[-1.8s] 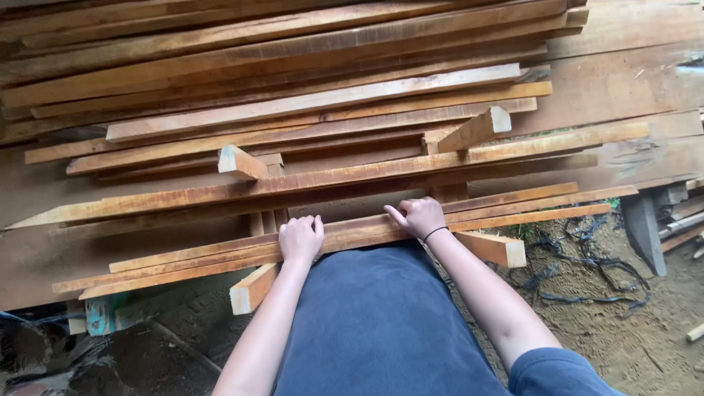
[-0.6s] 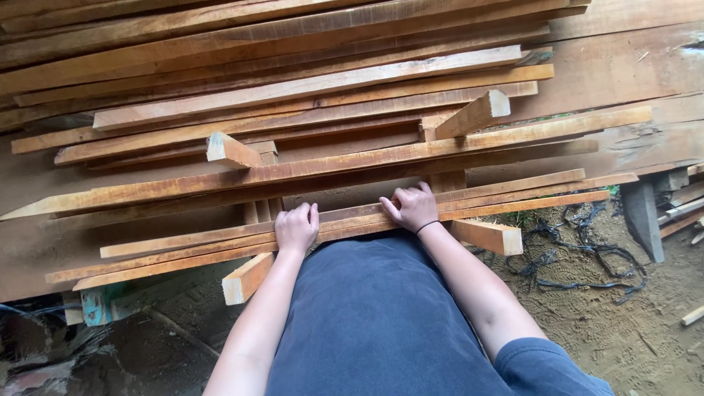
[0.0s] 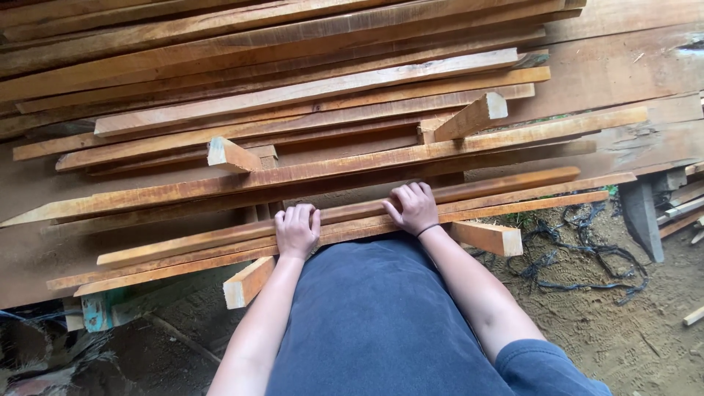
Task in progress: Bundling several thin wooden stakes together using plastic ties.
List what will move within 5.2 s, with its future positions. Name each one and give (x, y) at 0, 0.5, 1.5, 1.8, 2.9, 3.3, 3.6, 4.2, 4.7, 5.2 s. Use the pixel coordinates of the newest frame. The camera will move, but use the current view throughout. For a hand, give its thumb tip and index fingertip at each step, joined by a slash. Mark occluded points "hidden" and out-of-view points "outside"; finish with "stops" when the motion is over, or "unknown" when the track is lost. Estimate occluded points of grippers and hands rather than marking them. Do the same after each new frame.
long pointed wooden stake: (330, 167) (330, 167) (330, 167) (330, 167) (330, 167) (330, 167) (330, 167) (330, 167) (330, 167) (342, 227)
thin tan wooden stake: (330, 185) (330, 185) (330, 185) (330, 185) (329, 188) (329, 189) (329, 195) (331, 209) stops
left hand: (320, 211)/(313, 211) (315, 207)/(311, 212) (316, 207)/(312, 203) (316, 210)/(311, 198) (321, 209)/(315, 203) (318, 208)/(317, 200) (320, 208)/(306, 194) (319, 210)/(312, 207) (325, 200)/(319, 186) (322, 248)/(315, 223)
right hand: (384, 202)/(393, 195) (383, 198)/(390, 194) (385, 196)/(389, 189) (386, 197)/(393, 184) (381, 199)/(385, 191) (383, 196)/(389, 177) (384, 195)/(391, 182) (381, 199)/(391, 194) (378, 189)/(384, 170) (393, 232)/(395, 209)

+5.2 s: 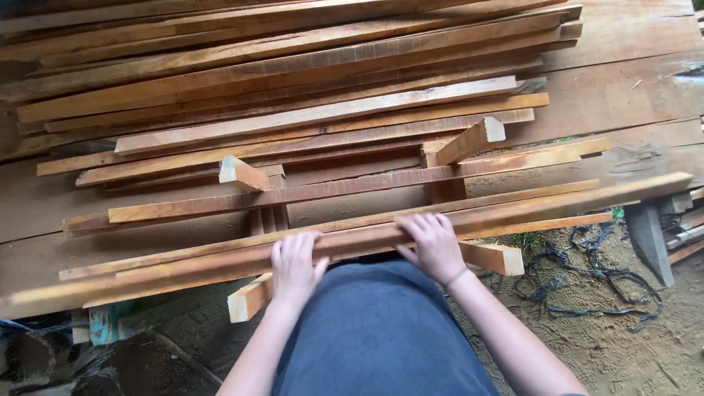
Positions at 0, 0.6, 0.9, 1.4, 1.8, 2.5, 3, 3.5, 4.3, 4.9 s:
short reddish and yellow wooden stake: (347, 186) (347, 186) (347, 186) (348, 189) (355, 232) (354, 241) stops
orange-brown wooden stake: hidden hidden hidden hidden (338, 186) (338, 186) (343, 217) (347, 230) stops
pale yellow wooden stake: hidden hidden hidden hidden hidden hidden (337, 185) (337, 185) (339, 186) (348, 218)
left hand: (326, 261)/(320, 237) (326, 265)/(327, 251) (330, 264)/(329, 248) (323, 205)/(317, 189) (332, 240)/(327, 228) (330, 215)/(323, 202) (322, 232)/(316, 214) (331, 240)/(327, 234) (335, 201)/(317, 182) (344, 226)/(327, 217)
right hand: (397, 247)/(399, 225) (397, 252)/(394, 238) (392, 253)/(393, 238) (389, 196)/(392, 176) (391, 232)/(396, 218) (389, 210)/(393, 202) (391, 223)/(394, 203) (387, 235)/(394, 220) (374, 192)/(385, 171) (380, 220)/(394, 206)

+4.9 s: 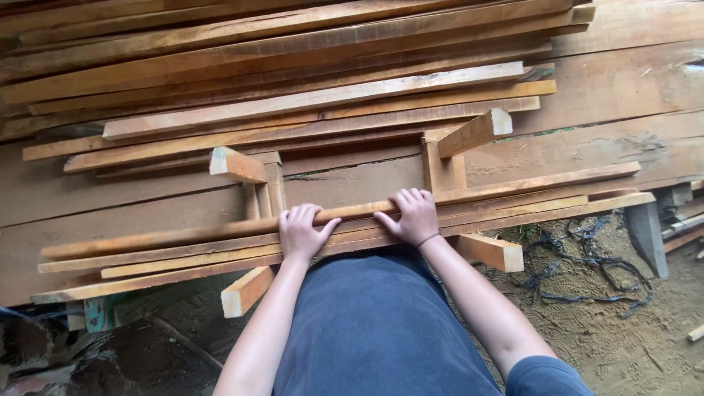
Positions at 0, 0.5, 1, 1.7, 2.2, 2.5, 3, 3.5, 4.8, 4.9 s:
long pointed wooden stake: (347, 245) (347, 245) (350, 242) (349, 240) (347, 245) (350, 242) (350, 240) (353, 238) (228, 249) (228, 249)
short reddish and yellow wooden stake: (350, 236) (350, 236) (351, 233) (351, 232) (350, 236) (352, 234) (353, 235) (355, 233) (150, 256) (150, 256)
orange-brown wooden stake: (343, 227) (343, 227) (347, 225) (347, 223) (345, 226) (347, 224) (347, 224) (350, 222) (183, 240) (183, 240)
pale yellow wooden stake: (343, 212) (342, 214) (345, 214) (344, 213) (343, 216) (346, 214) (346, 215) (349, 212) (168, 234) (168, 234)
left hand: (340, 221)/(322, 211) (338, 223)/(322, 211) (331, 258)/(321, 204) (330, 253)/(320, 210) (336, 221)/(320, 218) (333, 214)/(321, 217) (333, 214)/(323, 219) (333, 214)/(323, 217) (116, 252)/(117, 249) (99, 258)/(100, 256)
right hand: (376, 215)/(390, 200) (380, 216)/(387, 201) (383, 250)/(384, 195) (397, 242)/(387, 198) (380, 219)/(392, 201) (379, 214)/(395, 203) (382, 213)/(394, 205) (384, 215)/(394, 204) (113, 237)/(113, 221) (90, 245)/(88, 230)

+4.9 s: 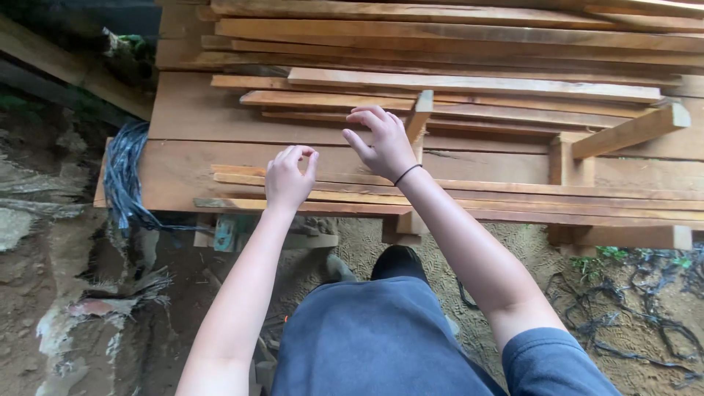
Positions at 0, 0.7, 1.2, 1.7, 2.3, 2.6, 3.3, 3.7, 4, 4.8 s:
left hand: (315, 157)/(313, 156) (235, 164)/(233, 165) (146, 178)/(146, 178) (130, 183)/(117, 183) (144, 168)/(144, 171) (194, 173)/(193, 173) (318, 189)/(322, 190) (327, 215)/(339, 214) (325, 213)/(341, 208) (353, 220)/(352, 232)
right hand: (345, 134)/(347, 121) (236, 139)/(236, 129) (161, 150)/(165, 144) (125, 159)/(130, 155) (135, 152)/(143, 144) (179, 125)/(179, 124) (319, 138)/(311, 135) (356, 150)/(348, 156) (365, 166)/(357, 174) (359, 169)/(360, 169)

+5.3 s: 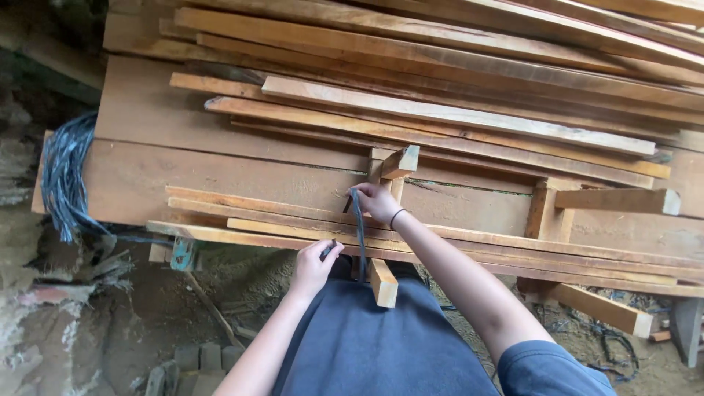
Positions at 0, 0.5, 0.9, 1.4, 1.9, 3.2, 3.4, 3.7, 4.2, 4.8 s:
left hand: (341, 247)/(340, 250) (345, 230)/(348, 239) (352, 194)/(349, 195) (345, 206)/(344, 199) (346, 218)/(341, 204) (342, 215)/(338, 216) (343, 214)/(339, 217) (347, 215)/(343, 217) (349, 214)/(341, 221) (342, 212)/(340, 230)
right hand: (356, 193)/(349, 190) (346, 199)/(348, 211) (351, 214)/(343, 213) (349, 207)/(347, 212) (347, 201)/(346, 209) (354, 221)/(349, 215) (351, 219)/(346, 211) (355, 222)/(351, 220) (353, 197)/(346, 209) (351, 194)/(346, 204)

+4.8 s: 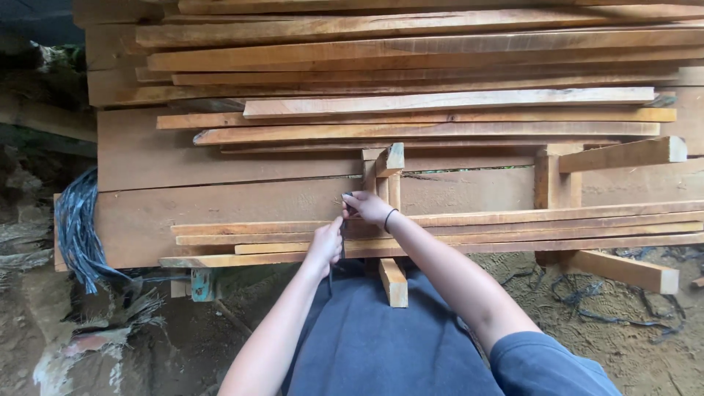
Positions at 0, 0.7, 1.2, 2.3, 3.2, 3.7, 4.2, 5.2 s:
left hand: (338, 217)/(339, 235) (342, 234)/(349, 250) (345, 221)/(348, 238) (346, 223)/(349, 240) (336, 178)/(329, 188) (334, 217)/(336, 189) (339, 210)/(334, 203) (339, 207)/(339, 207)
right hand: (345, 197)/(342, 208) (341, 195)/(341, 208) (339, 189)/(338, 202) (341, 201)/(340, 213) (340, 211)/(339, 206) (342, 199)/(340, 208) (344, 201)/(343, 206) (346, 211)/(353, 215)

